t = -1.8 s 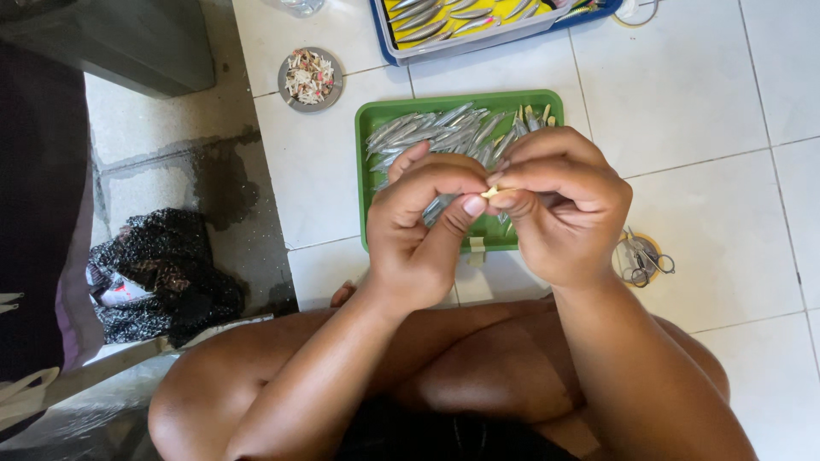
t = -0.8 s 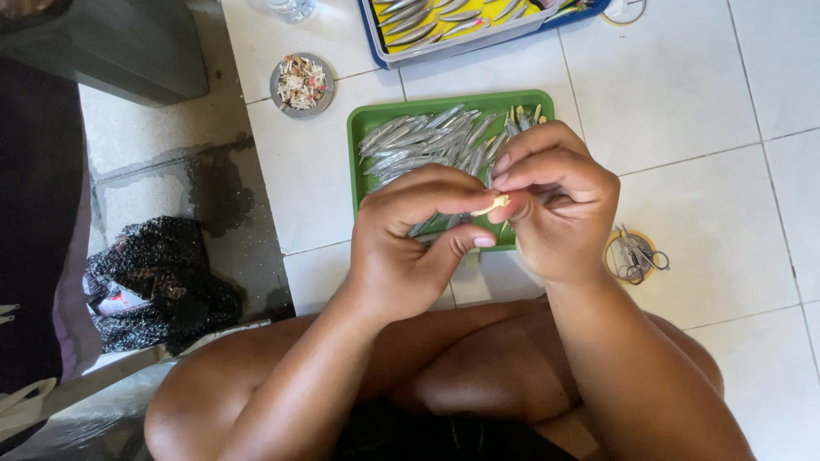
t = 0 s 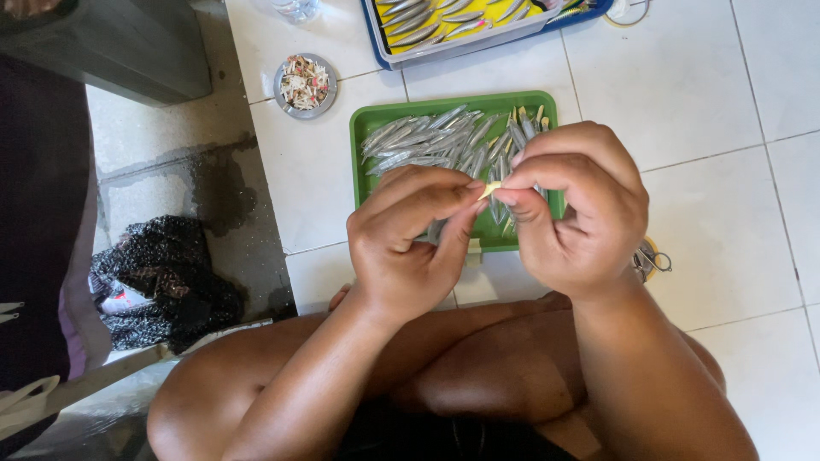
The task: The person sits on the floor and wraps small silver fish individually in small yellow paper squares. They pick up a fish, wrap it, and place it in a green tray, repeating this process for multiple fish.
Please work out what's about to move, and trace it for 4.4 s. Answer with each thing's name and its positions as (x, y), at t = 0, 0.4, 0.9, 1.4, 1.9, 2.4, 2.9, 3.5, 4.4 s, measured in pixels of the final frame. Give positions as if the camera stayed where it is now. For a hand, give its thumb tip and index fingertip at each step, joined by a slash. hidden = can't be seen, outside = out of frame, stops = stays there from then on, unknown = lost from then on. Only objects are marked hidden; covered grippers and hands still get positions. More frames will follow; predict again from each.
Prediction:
silver fish with yellow-wrapped tip: (451, 215) (435, 209) (443, 209) (467, 197) (480, 239) (470, 253) (437, 238) (438, 191) (451, 185)
left hand: (481, 197)/(481, 200) (466, 194)/(472, 189) (475, 197)/(473, 191) (479, 193)/(470, 190) (493, 202)/(482, 170) (492, 200)/(492, 197) (450, 170)/(466, 177) (413, 156)/(441, 164) (471, 182)/(463, 176)
right hand: (510, 186)/(508, 180) (494, 214)/(494, 156) (543, 164)/(501, 156) (516, 170)/(486, 167) (495, 168)/(492, 177) (491, 161)/(503, 174) (567, 143)/(499, 143) (429, 211)/(439, 201) (461, 178)/(474, 195)

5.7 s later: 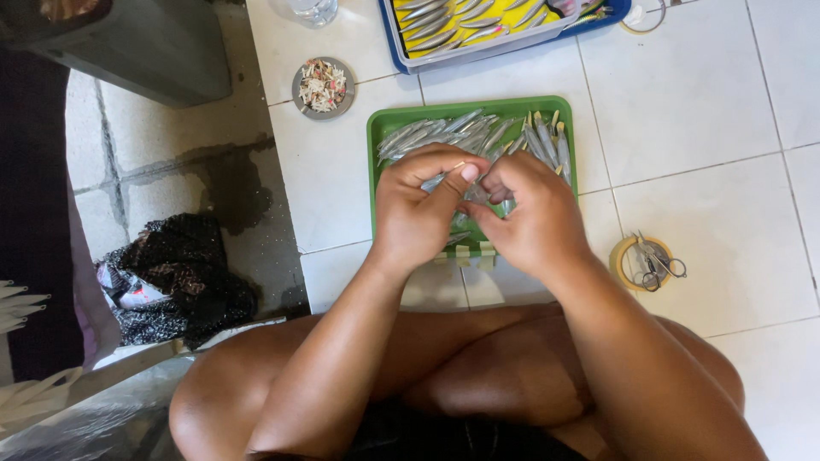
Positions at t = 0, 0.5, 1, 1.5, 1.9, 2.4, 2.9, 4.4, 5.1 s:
silver fish with yellow-wrapped tip: (474, 192) (561, 159) (561, 147) stops
small silver fish: hidden (440, 241) (440, 241) (440, 241) (449, 239) (449, 229) (449, 217) (481, 173) (480, 174)
yellow paper strip: (487, 255) (487, 255) (487, 255) (483, 256) (490, 255) (492, 254) (477, 207) (492, 156) (488, 155)
left hand: (477, 164)/(486, 164) (457, 165)/(452, 130) (414, 158)/(408, 137) (425, 183)/(417, 173) (432, 236)/(427, 235) (435, 238)/(432, 246) (443, 227)/(436, 219) (474, 171)/(488, 182) (475, 168)/(489, 187)
right hand: (470, 200)/(486, 191) (557, 181)/(570, 167) (501, 225)/(497, 216) (498, 244)/(495, 251) (495, 251)/(500, 257) (486, 246)/(483, 244) (485, 204)/(480, 205) (492, 156)/(497, 155) (487, 156)/(492, 160)

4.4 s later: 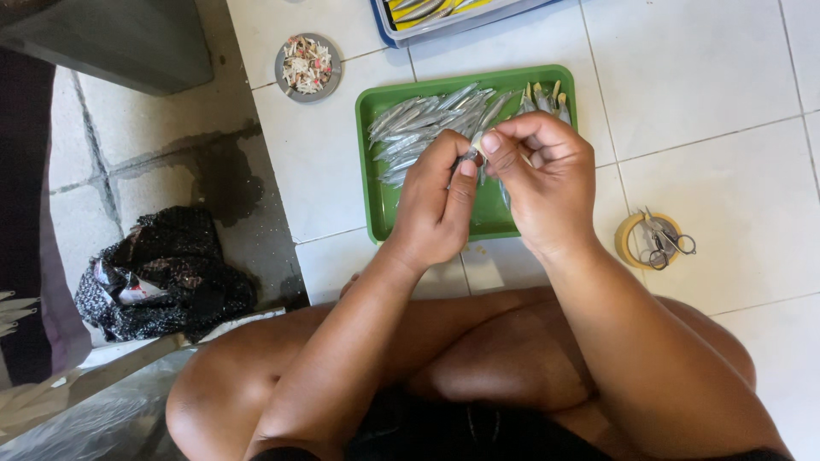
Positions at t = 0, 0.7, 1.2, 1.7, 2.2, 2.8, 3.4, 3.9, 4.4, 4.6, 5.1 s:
small silver fish: (470, 159) (469, 160) (454, 157) (451, 163) (439, 170) (454, 159) (457, 148) (454, 151) (452, 161) (453, 165) (453, 154)
yellow paper strip: (479, 141) (475, 140) (477, 152) (474, 159) (479, 165) (462, 143) (466, 135) (460, 135) (460, 146) (464, 147) (472, 141)
left hand: (463, 157)/(480, 167) (464, 154)/(481, 173) (442, 138)/(458, 179) (445, 147)/(453, 191) (461, 148)/(457, 185) (454, 153)/(450, 153) (443, 143)/(460, 127) (436, 147)/(453, 134) (433, 155)/(451, 146) (436, 156)/(455, 145) (450, 156)/(461, 139)
right hand: (484, 138)/(490, 137) (479, 138)/(484, 142) (465, 153)/(473, 137) (457, 164)/(462, 155) (459, 163)/(459, 161) (471, 151)/(470, 155) (470, 140)/(474, 139) (463, 140)/(463, 145) (449, 154)/(451, 156) (451, 152)/(455, 154) (471, 146)/(472, 151)

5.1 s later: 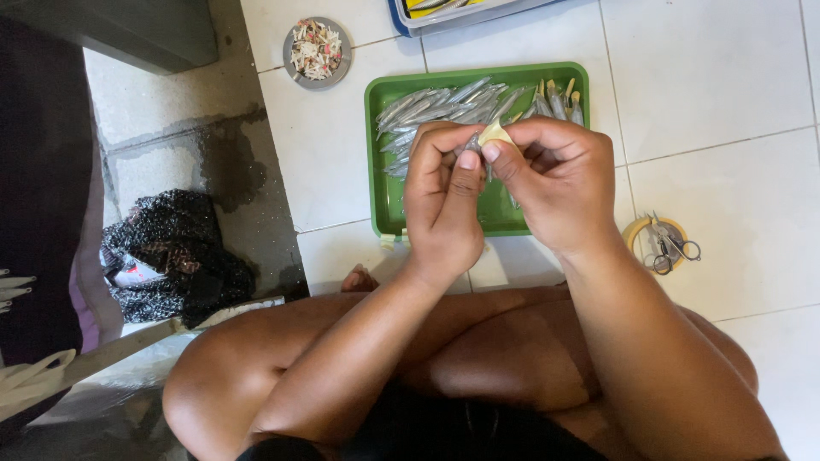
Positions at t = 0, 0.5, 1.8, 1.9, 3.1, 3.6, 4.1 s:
small silver fish: (471, 147) (469, 144) (469, 153) (469, 153) (487, 157) (482, 143) (481, 144)
yellow paper strip: (496, 134) (494, 131) (503, 139) (503, 139) (509, 135) (517, 138) (523, 131)
left hand: (467, 149)/(480, 132) (465, 145)/(472, 123) (469, 152)/(472, 136) (472, 153)/(473, 138) (470, 137)/(478, 123) (485, 158)/(486, 133) (491, 148)/(495, 137)
right hand: (488, 140)/(489, 145) (490, 142)/(494, 150) (489, 145)/(493, 150) (490, 145)/(494, 149) (500, 139)/(502, 140) (505, 138)/(505, 135) (519, 129)/(517, 124)

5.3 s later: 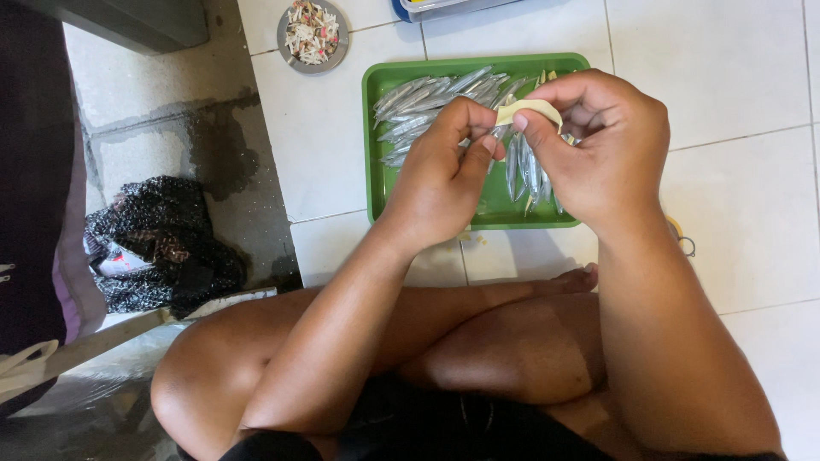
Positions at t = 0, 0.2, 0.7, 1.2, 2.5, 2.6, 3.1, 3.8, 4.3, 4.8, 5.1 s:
small silver fish: (495, 136) (496, 136) (496, 150) (496, 149) (502, 153) (501, 153) (495, 154) (499, 158) (478, 172) (499, 193) (497, 167)
yellow paper strip: (529, 109) (529, 107) (522, 110) (523, 112) (522, 118) (521, 118) (517, 117) (520, 119) (533, 138) (572, 177) (564, 150)
left hand: (490, 140)/(494, 130) (488, 140)/(494, 132) (493, 131)/(486, 145) (492, 129)/(487, 140) (500, 133)/(486, 154) (498, 134)/(484, 151) (494, 136)/(483, 153) (495, 140)/(481, 156) (514, 169)/(512, 170) (538, 194)/(526, 193) (531, 166)/(517, 163)
right hand: (521, 107)/(531, 103) (521, 105)/(532, 100) (514, 107)/(533, 100) (517, 110)/(536, 106) (512, 104)/(535, 103) (510, 104)/(532, 103) (511, 102)/(533, 106) (516, 116)/(541, 112) (527, 144)/(523, 116) (570, 134)/(566, 118) (571, 165)/(542, 146)

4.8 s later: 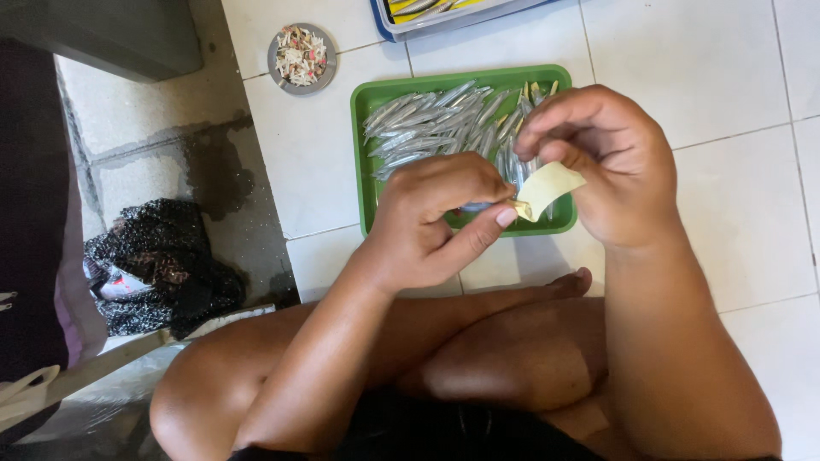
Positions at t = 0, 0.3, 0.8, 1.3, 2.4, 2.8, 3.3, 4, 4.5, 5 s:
small silver fish: (477, 206) (475, 181) (447, 165) (433, 156) (474, 175) (463, 167) (470, 171) (482, 177) (473, 187) (478, 168)
yellow paper strip: (546, 188) (537, 163) (498, 147) (499, 134) (515, 143) (510, 145) (503, 135) (510, 162) (512, 166) (499, 149)
left hand: (512, 206)/(503, 206) (507, 179)/(495, 177) (474, 149)/(459, 158) (463, 140)/(454, 162) (493, 164)/(487, 184) (488, 161)/(477, 148) (458, 138)/(468, 122) (493, 178)/(505, 158) (495, 183)/(502, 189) (481, 153)/(479, 183)
right hand: (543, 147)/(540, 132) (544, 177)/(518, 159) (526, 136)/(498, 161) (544, 133)/(507, 163) (504, 150)/(514, 149) (510, 150)/(518, 145) (494, 145)/(510, 166) (508, 156)/(510, 150) (512, 169)/(512, 159) (501, 147)/(498, 124)

